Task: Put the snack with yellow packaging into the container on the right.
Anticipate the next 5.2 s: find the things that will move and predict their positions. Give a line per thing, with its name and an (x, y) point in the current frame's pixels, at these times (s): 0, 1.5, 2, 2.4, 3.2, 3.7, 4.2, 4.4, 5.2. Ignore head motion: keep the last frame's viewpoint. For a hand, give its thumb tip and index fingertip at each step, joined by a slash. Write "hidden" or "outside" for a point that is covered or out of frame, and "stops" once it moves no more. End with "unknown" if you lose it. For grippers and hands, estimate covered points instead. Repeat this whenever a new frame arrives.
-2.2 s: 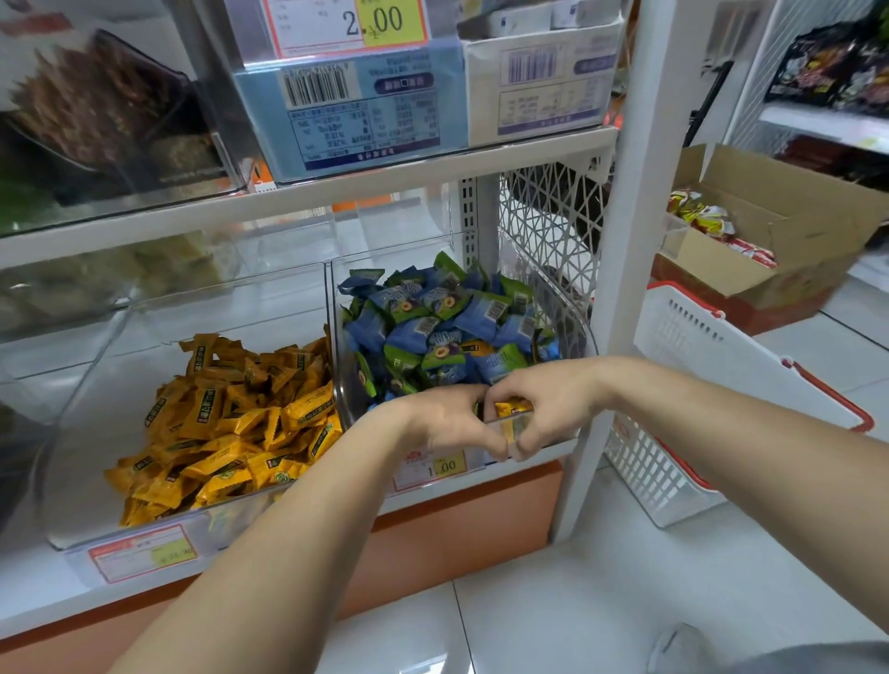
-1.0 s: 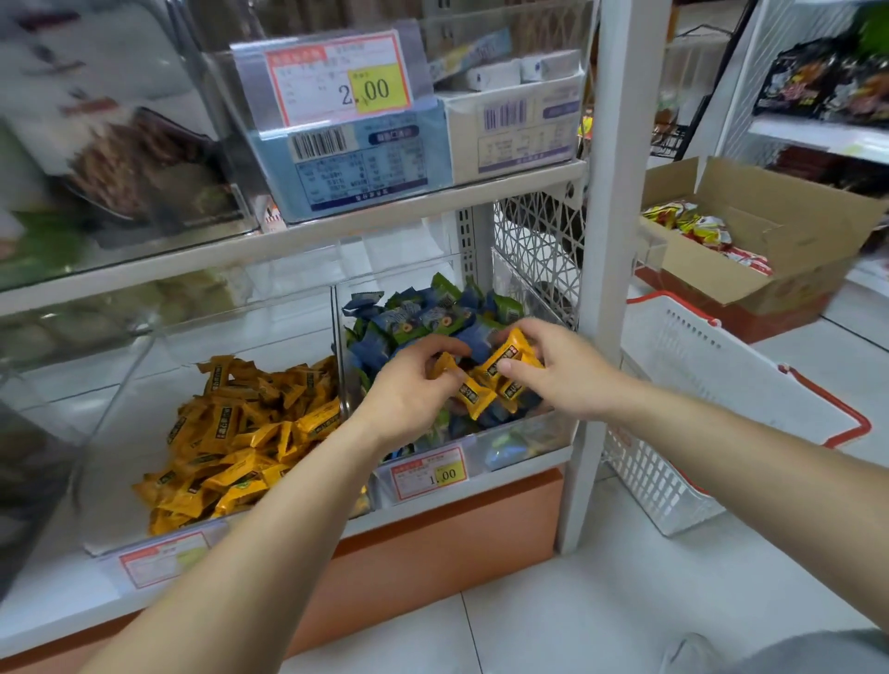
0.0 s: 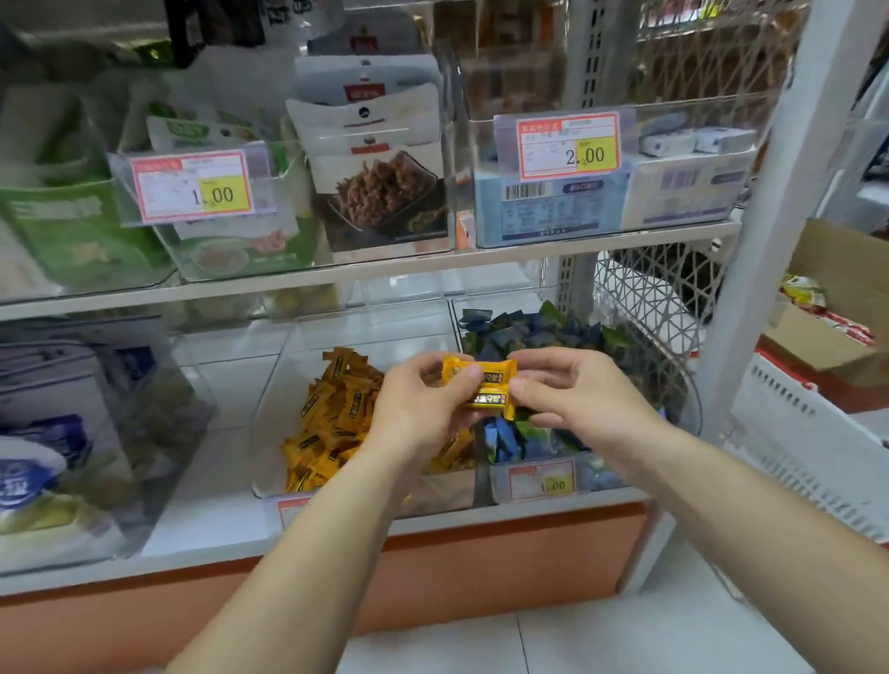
bunch of yellow snack packets: hidden (675, 428) (675, 428) (673, 432) (671, 435) (674, 447) (670, 443) (668, 441) (637, 388)
left hand: (475, 366)/(474, 363) (660, 437)/(653, 437) (625, 410)/(600, 416) (688, 468)/(660, 408) (678, 473)/(656, 419) (671, 481)/(650, 426) (672, 485)/(660, 459) (667, 484)/(657, 452) (651, 402)/(631, 386)
right hand: (510, 382)/(507, 359) (679, 418)/(705, 394) (679, 414)/(704, 383) (679, 416)/(705, 381) (685, 414)/(702, 381) (682, 414)/(702, 377) (680, 419)/(703, 382) (680, 419)/(704, 384) (707, 429)/(721, 421)

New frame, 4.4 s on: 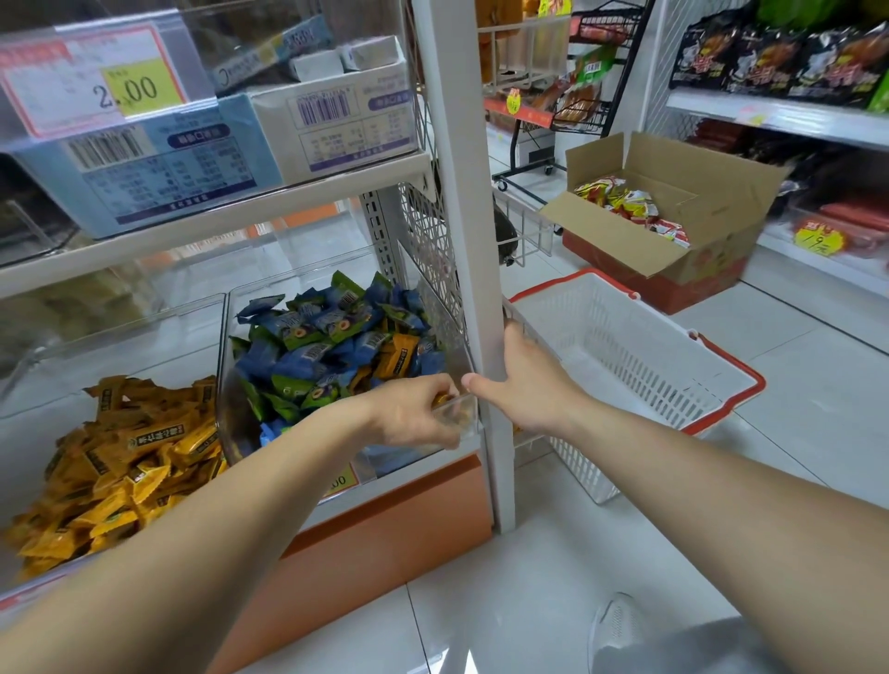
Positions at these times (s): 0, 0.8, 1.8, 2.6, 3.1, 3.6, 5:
bunch of yellow snack packets: (444, 403) (384, 360) (312, 358) (234, 358) (76, 393) hidden hidden
left hand: (462, 442)/(455, 411) (424, 365)/(404, 353) (345, 337)/(329, 324) (259, 346)/(242, 324) (117, 365)/(92, 344) (172, 380)/(179, 356) (348, 364)/(341, 356)
right hand: (462, 374)/(491, 329) (470, 383)/(482, 372) (334, 388)/(342, 344) (270, 349)/(268, 341) (121, 385)/(160, 365) (247, 390)/(256, 370) (371, 368)/(379, 345)

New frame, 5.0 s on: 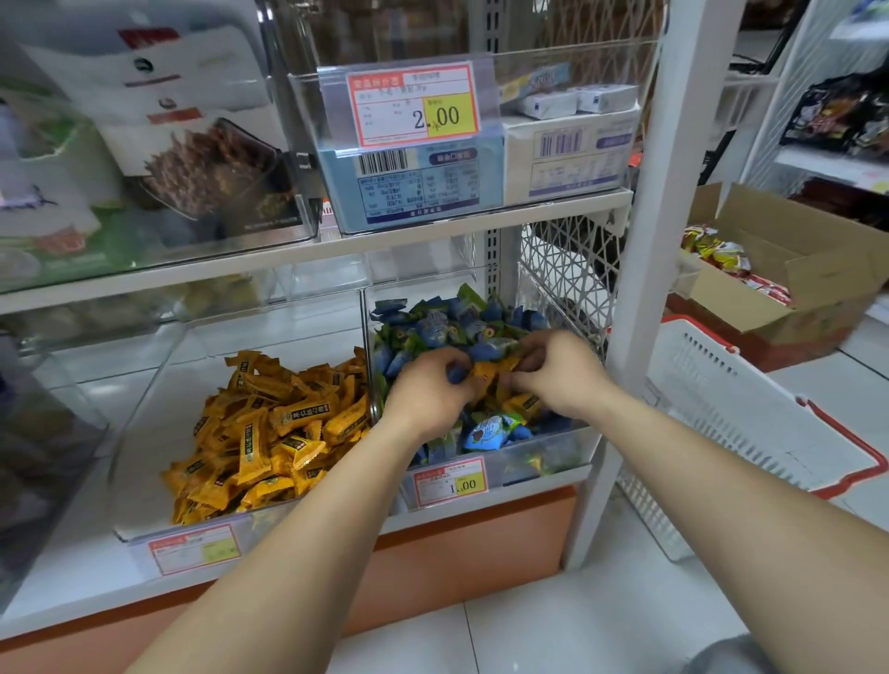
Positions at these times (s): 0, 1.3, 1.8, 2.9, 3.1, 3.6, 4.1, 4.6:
bunch of yellow snack packets: (493, 375) (308, 377) hidden hidden hidden hidden hidden hidden
bunch of yellow snack packets: hidden hidden hidden (491, 380) (500, 385) (496, 347) (483, 337) (327, 343)
left hand: (482, 374)/(473, 366) (328, 381)/(298, 362) (485, 382)/(479, 349) (492, 405)/(484, 355) (494, 404)/(478, 359) (466, 329)/(466, 334) (458, 315)/(470, 306) (336, 345)/(336, 319)
right hand: (500, 382)/(510, 361) (472, 378)/(475, 355) (493, 364)/(492, 344) (499, 392)/(503, 379) (495, 392)/(501, 367) (494, 330)/(510, 321) (471, 313)/(483, 321) (464, 337)/(469, 342)

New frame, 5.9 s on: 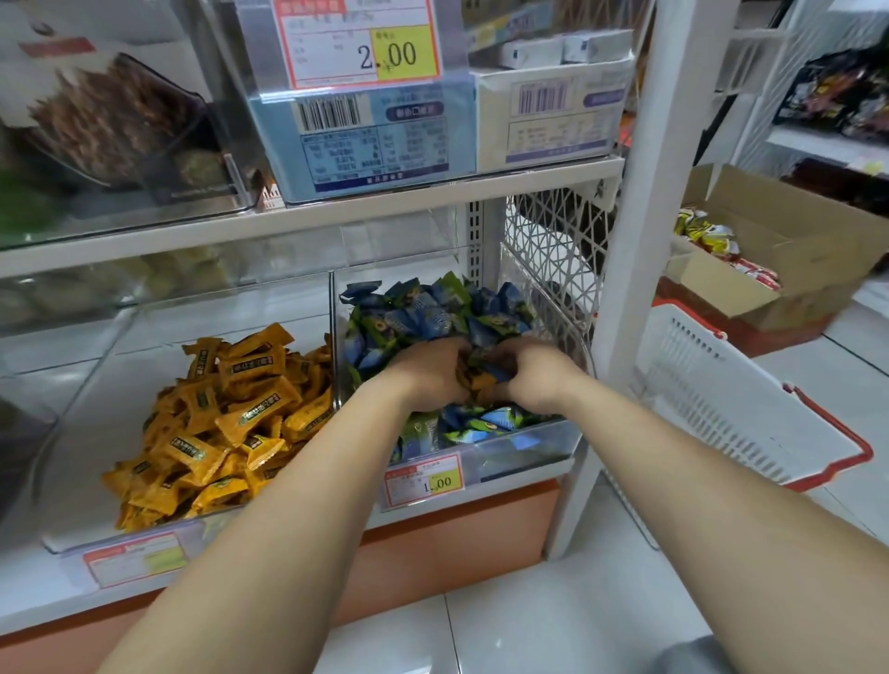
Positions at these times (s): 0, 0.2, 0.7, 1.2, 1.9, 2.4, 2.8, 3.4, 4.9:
bunch of yellow snack packets: (479, 381) (480, 372) (476, 350) (461, 343) (430, 313) (303, 330) (253, 364) hidden hidden
left hand: (476, 393)/(474, 366) (477, 387)/(475, 356) (467, 331)/(472, 321) (481, 356)/(463, 311) (432, 307)/(420, 289) (323, 318)/(305, 304) (264, 365)/(247, 324) (456, 425)/(446, 376) (433, 406)/(425, 362)
right hand: (477, 394)/(486, 358) (481, 372)/(488, 350) (485, 331)/(487, 316) (466, 332)/(483, 329) (458, 326)/(448, 289) (386, 351)/(390, 309) (424, 370)/(425, 340) (464, 419)/(451, 373) (464, 361)/(449, 357)

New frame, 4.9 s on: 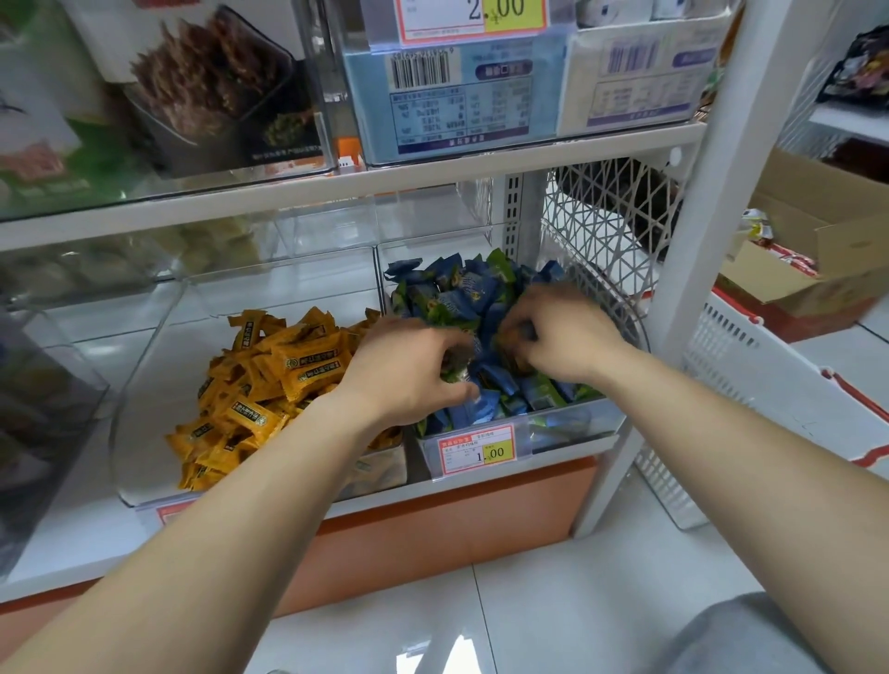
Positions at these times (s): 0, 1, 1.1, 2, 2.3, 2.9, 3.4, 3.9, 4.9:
yellow snack packet: hidden (430, 326) (430, 327) (431, 326) (426, 314) (426, 294) (407, 320) (398, 318) (338, 337)
yellow snack packet: hidden hidden hidden (473, 374) (478, 359) (454, 311) (435, 340) (430, 342) hidden
left hand: (485, 378)/(474, 335) (440, 335)/(433, 323) (439, 335)/(434, 323) (443, 335)/(438, 326) (442, 325)/(433, 305) (440, 303)/(428, 280) (423, 329)/(414, 301) (412, 324)/(401, 305) (347, 348)/(349, 320)
right hand: (511, 336)/(495, 332) (461, 392)/(448, 383) (486, 391)/(486, 383) (466, 386)/(463, 366) (476, 373)/(479, 353) (486, 310)/(487, 313) (513, 466)/(523, 448) (505, 390)/(492, 370) (466, 372)/(468, 334)

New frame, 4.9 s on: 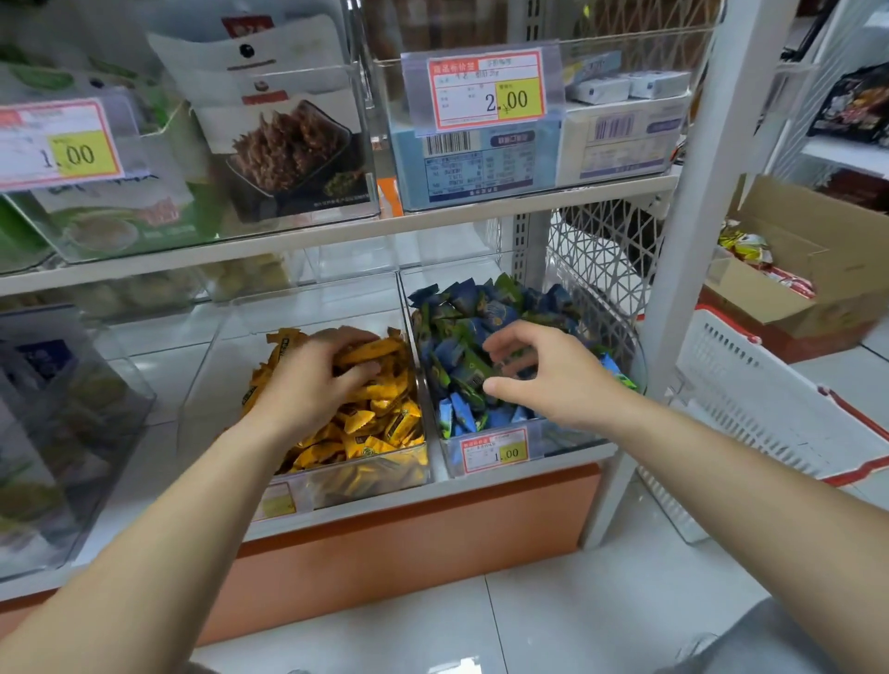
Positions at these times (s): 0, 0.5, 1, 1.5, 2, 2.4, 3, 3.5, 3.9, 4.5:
yellow snack packet: hidden hidden hidden hidden (466, 415) (456, 391) (439, 350) (396, 340) (397, 360) (396, 364)
left hand: (377, 360)/(379, 336) (389, 416)/(391, 367) (389, 341)/(377, 323) (451, 397)/(430, 339) (448, 405)/(416, 334) (448, 412)/(416, 333) (442, 352)/(424, 320) (380, 318)/(396, 317) (384, 332)/(386, 328) (384, 345)/(387, 342)
right hand: (481, 380)/(483, 348) (438, 404)/(442, 362) (448, 412)/(457, 376) (435, 412)/(442, 379) (512, 340)/(521, 325) (454, 417)/(450, 404) (450, 339)/(448, 326) (439, 326)/(431, 319) (433, 415)/(443, 374) (435, 417)/(431, 383)

